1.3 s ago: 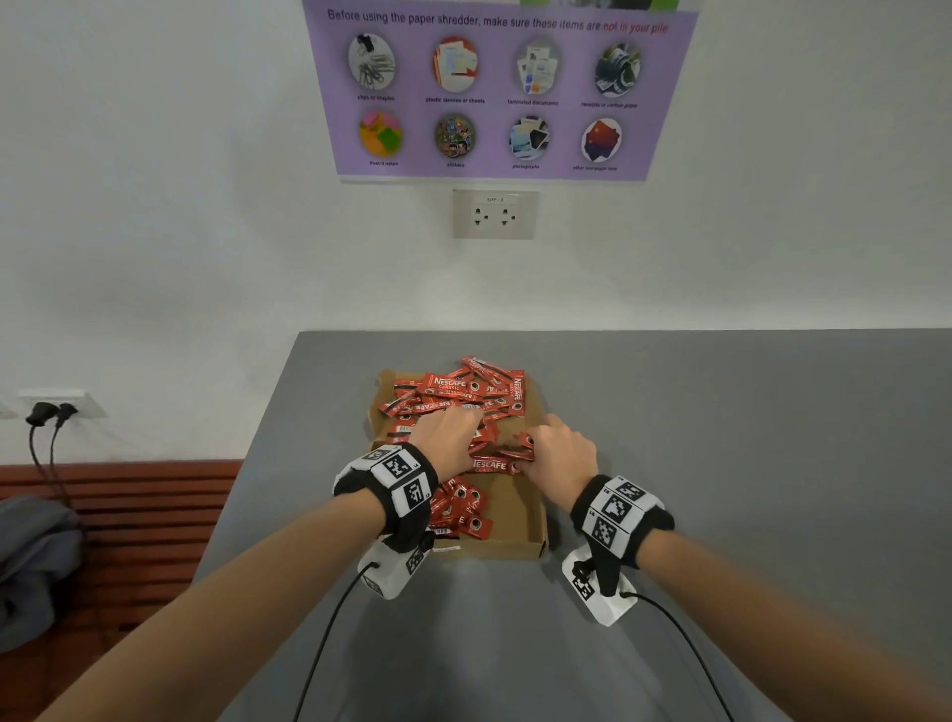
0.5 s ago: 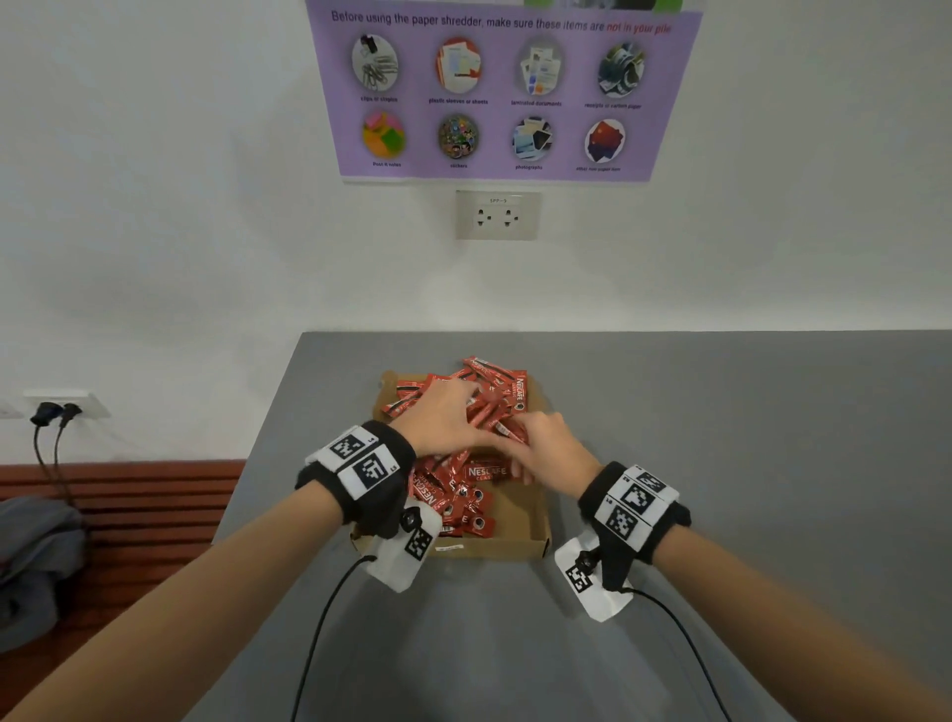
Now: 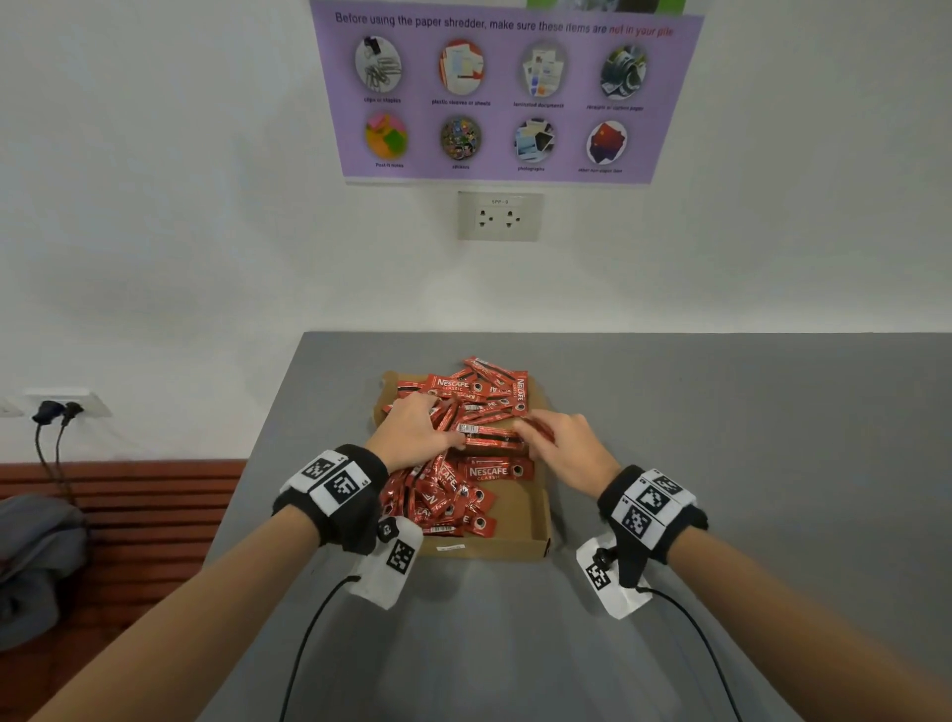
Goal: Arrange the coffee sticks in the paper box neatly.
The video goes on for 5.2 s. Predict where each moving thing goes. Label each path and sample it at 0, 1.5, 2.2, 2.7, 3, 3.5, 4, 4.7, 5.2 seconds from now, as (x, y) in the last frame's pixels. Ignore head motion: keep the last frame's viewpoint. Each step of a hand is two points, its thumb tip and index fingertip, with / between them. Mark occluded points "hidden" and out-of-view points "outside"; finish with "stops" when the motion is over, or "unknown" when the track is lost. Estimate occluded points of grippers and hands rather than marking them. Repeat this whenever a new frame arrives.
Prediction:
bunch of red Nescafe coffee sticks: (443, 418) (442, 421) (458, 445) (457, 427) (467, 414) (444, 416) (428, 419) (429, 416) (407, 419)
red Nescafe coffee stick: (492, 436) (496, 455) (491, 468) stops
red Nescafe coffee stick: hidden hidden hidden hidden hidden (482, 416) (489, 406) (485, 398) (510, 404)
left hand: (472, 438)/(459, 421) (470, 432)/(448, 407) (464, 464)/(456, 450) (466, 443)/(450, 432) (492, 426)/(479, 428) (475, 417)/(466, 411) (466, 408)/(439, 385) (470, 400)/(440, 379) (440, 388)/(430, 381)
right hand: (513, 427)/(512, 432) (519, 460)/(525, 454) (524, 458)/(524, 461) (518, 453)/(521, 448) (489, 442)/(487, 376) (478, 428)/(465, 397) (499, 421)/(497, 405) (539, 392)/(530, 365) (533, 403)/(519, 402)

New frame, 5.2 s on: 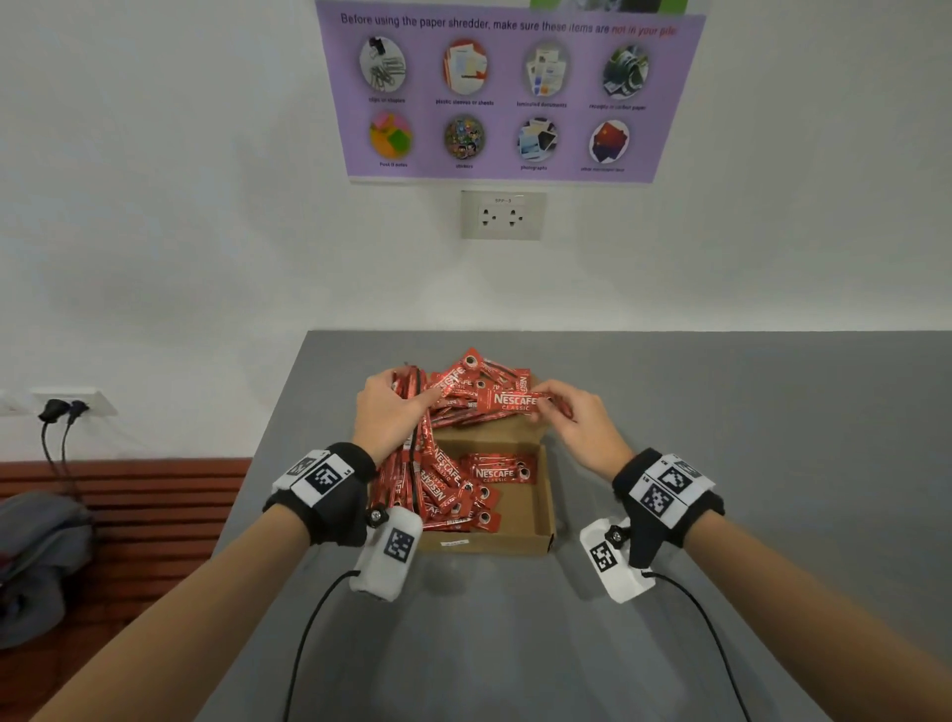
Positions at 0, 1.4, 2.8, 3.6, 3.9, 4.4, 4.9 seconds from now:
bunch of red Nescafe coffee sticks: (412, 415) (476, 506) (486, 457) (489, 454) (484, 430) (458, 416) (469, 430)
red Nescafe coffee stick: (513, 400) (495, 465) (498, 480) stops
left hand: (444, 384)/(434, 378) (468, 525)/(475, 500) (476, 468)/(473, 454) (474, 464)/(471, 452) (494, 435)/(488, 422) (488, 422)/(471, 392) (496, 435)/(473, 397)
right hand: (536, 400)/(522, 399) (505, 463)/(505, 459) (503, 474)/(516, 466) (531, 462)/(534, 458) (521, 454)/(517, 410) (509, 432)/(505, 359) (505, 410)/(519, 360)

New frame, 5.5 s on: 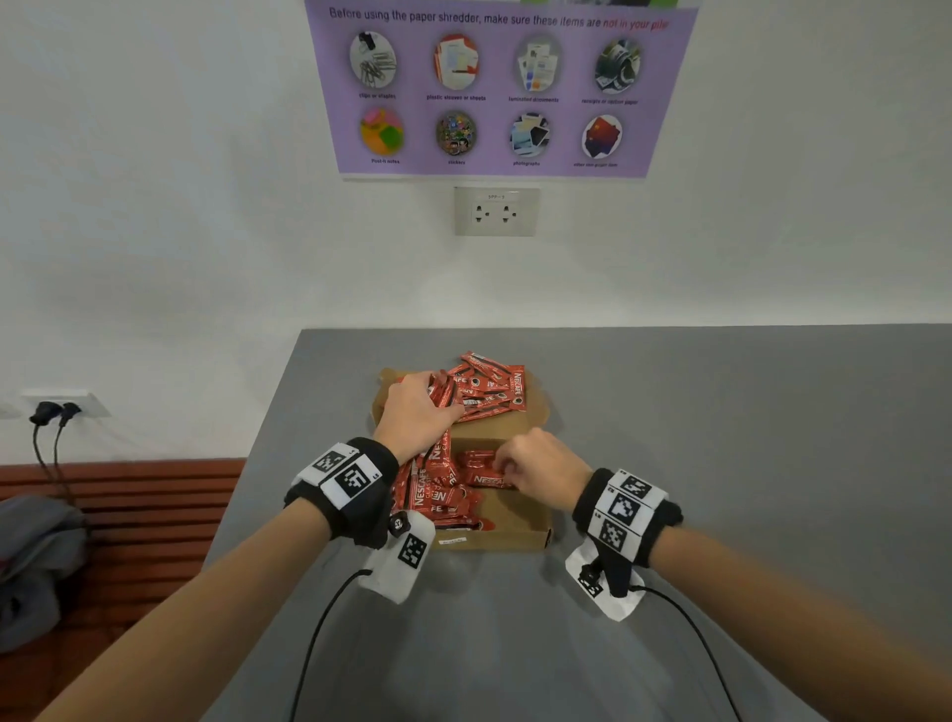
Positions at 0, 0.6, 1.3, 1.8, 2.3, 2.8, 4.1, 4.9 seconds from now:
bunch of red Nescafe coffee sticks: (442, 405) (445, 405) (447, 408) (462, 489) (458, 502) (456, 501) (457, 493) (437, 408)
left hand: (467, 402)/(455, 392) (476, 406)/(453, 386) (472, 409)/(462, 401) (459, 510)/(449, 494) (456, 523)/(465, 496) (454, 528)/(454, 502) (459, 514)/(468, 478) (453, 367)/(459, 362)
right hand: (510, 464)/(495, 470) (505, 465)/(501, 468) (497, 491)/(510, 473) (494, 498)/(501, 479) (503, 465)/(503, 468) (506, 463)/(504, 468) (529, 463)/(534, 447) (458, 424)/(455, 425)

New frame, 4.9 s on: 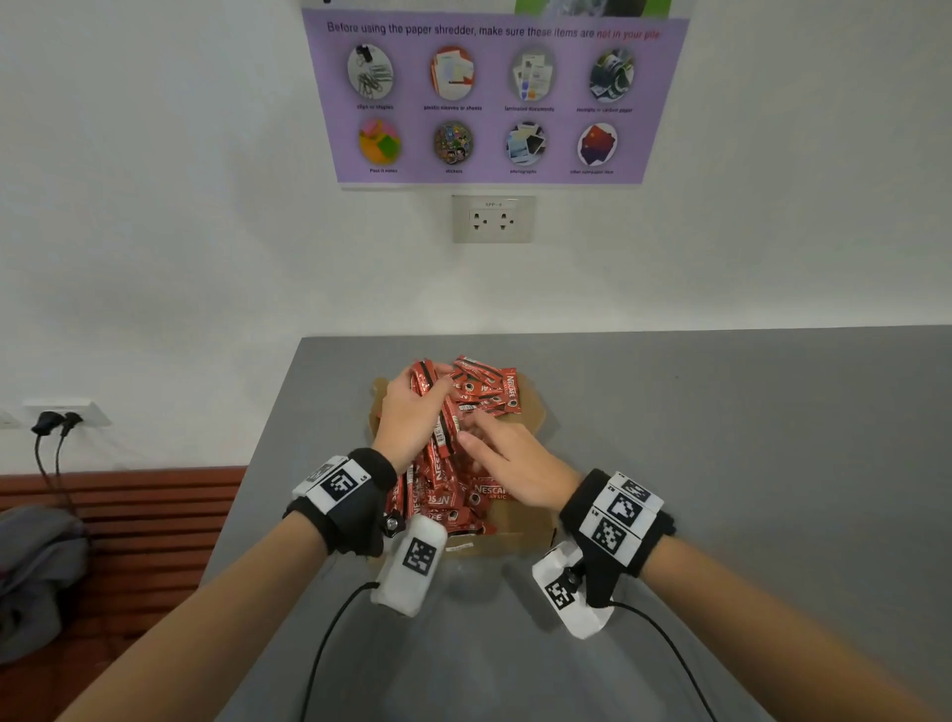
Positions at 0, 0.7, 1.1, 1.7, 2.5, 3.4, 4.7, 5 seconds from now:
bunch of red Nescafe coffee sticks: (436, 415) (430, 425) (422, 424) (461, 449) (463, 510) stops
red Nescafe coffee stick: hidden (485, 405) (477, 417) (498, 437) (494, 494) (498, 513) (486, 499) (493, 498)
left hand: (452, 374)/(457, 369) (460, 392)/(453, 386) (454, 398)/(449, 402) (472, 464)/(472, 462) (463, 529)/(456, 513) (461, 535)/(453, 516) (464, 533)/(451, 521) (471, 535)/(469, 520)
right hand: (457, 431)/(454, 432) (496, 407)/(488, 412) (498, 411)/(494, 387) (498, 435)/(495, 429) (510, 482)/(503, 490) (482, 503)/(489, 485) (500, 492)/(500, 484) (515, 497)/(520, 483)

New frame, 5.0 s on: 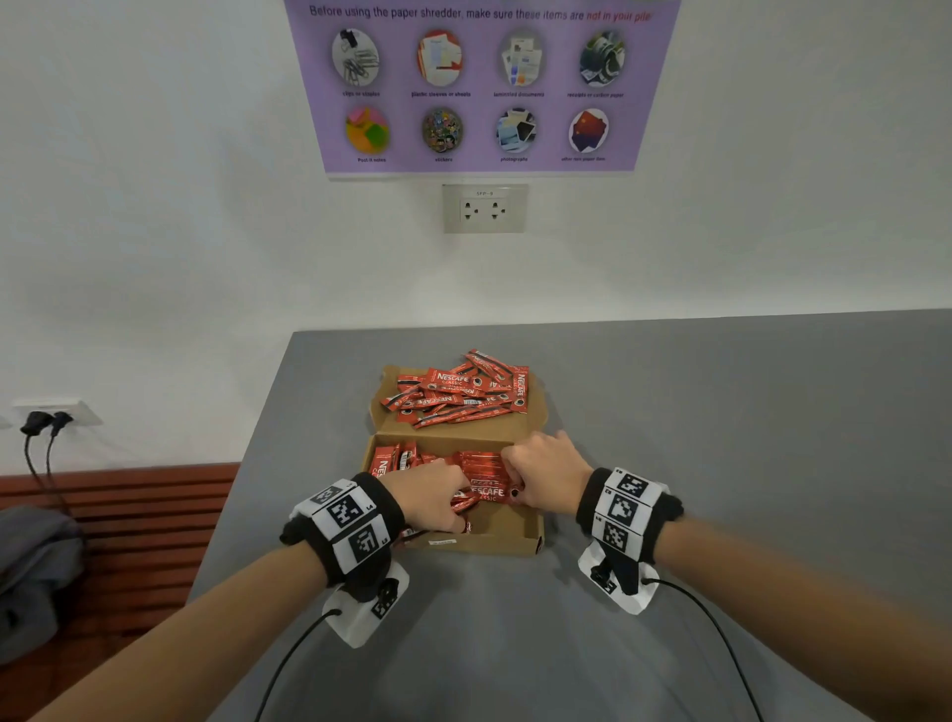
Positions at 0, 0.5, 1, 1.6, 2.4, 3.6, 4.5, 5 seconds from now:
bunch of red Nescafe coffee sticks: (461, 500) (469, 491) (460, 439) (443, 405) (436, 403) (441, 397) (451, 400) (446, 416)
red Nescafe coffee stick: hidden hidden hidden hidden hidden (483, 407) (487, 431) (490, 477)
left hand: (467, 526)/(465, 511) (474, 516)/(469, 504) (475, 455)/(479, 447) (444, 361)/(450, 353) (449, 370)/(445, 366) (472, 388)/(468, 402) (490, 420)/(457, 401) (456, 442)/(446, 440)
right hand: (510, 487)/(515, 473) (520, 471)/(521, 474) (499, 466)/(514, 460) (424, 463)/(444, 398) (457, 442)/(457, 394) (511, 418)/(491, 384) (500, 432)/(496, 438) (503, 476)/(504, 471)

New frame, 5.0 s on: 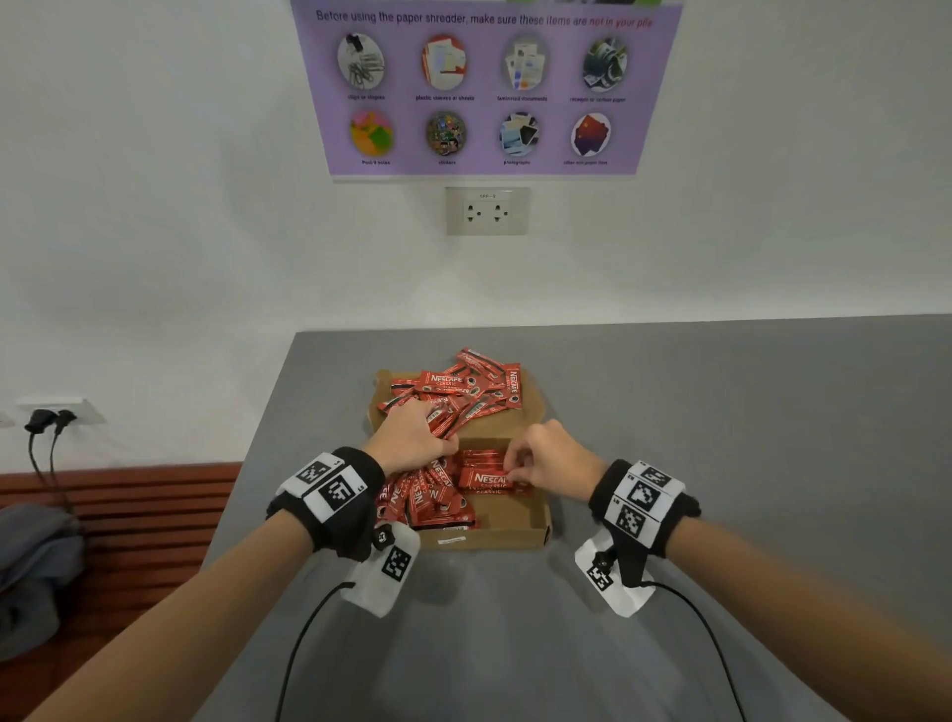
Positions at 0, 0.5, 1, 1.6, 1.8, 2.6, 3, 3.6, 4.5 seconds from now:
bunch of red Nescafe coffee sticks: (448, 417) (449, 422) (460, 437) (458, 455) (458, 455) (456, 456) (457, 456) (456, 452) (458, 411)
red Nescafe coffee stick: (491, 478) (485, 485) (483, 502) (486, 489) (483, 490) (485, 496) (489, 491) stops
left hand: (458, 442)/(447, 441) (458, 445)/(450, 440) (457, 464)/(456, 454) (453, 480)/(447, 469) (452, 481)/(446, 472) (444, 483)/(442, 472) (444, 482)/(441, 475) (450, 476)/(452, 460) (480, 428)/(472, 422)
right hand: (504, 477)/(504, 472) (505, 474)/(504, 475) (482, 486)/(490, 482) (501, 470)/(498, 476) (497, 477)/(495, 481) (507, 477)/(502, 475) (508, 474)/(512, 480) (502, 463)/(503, 450) (509, 424)/(510, 445)

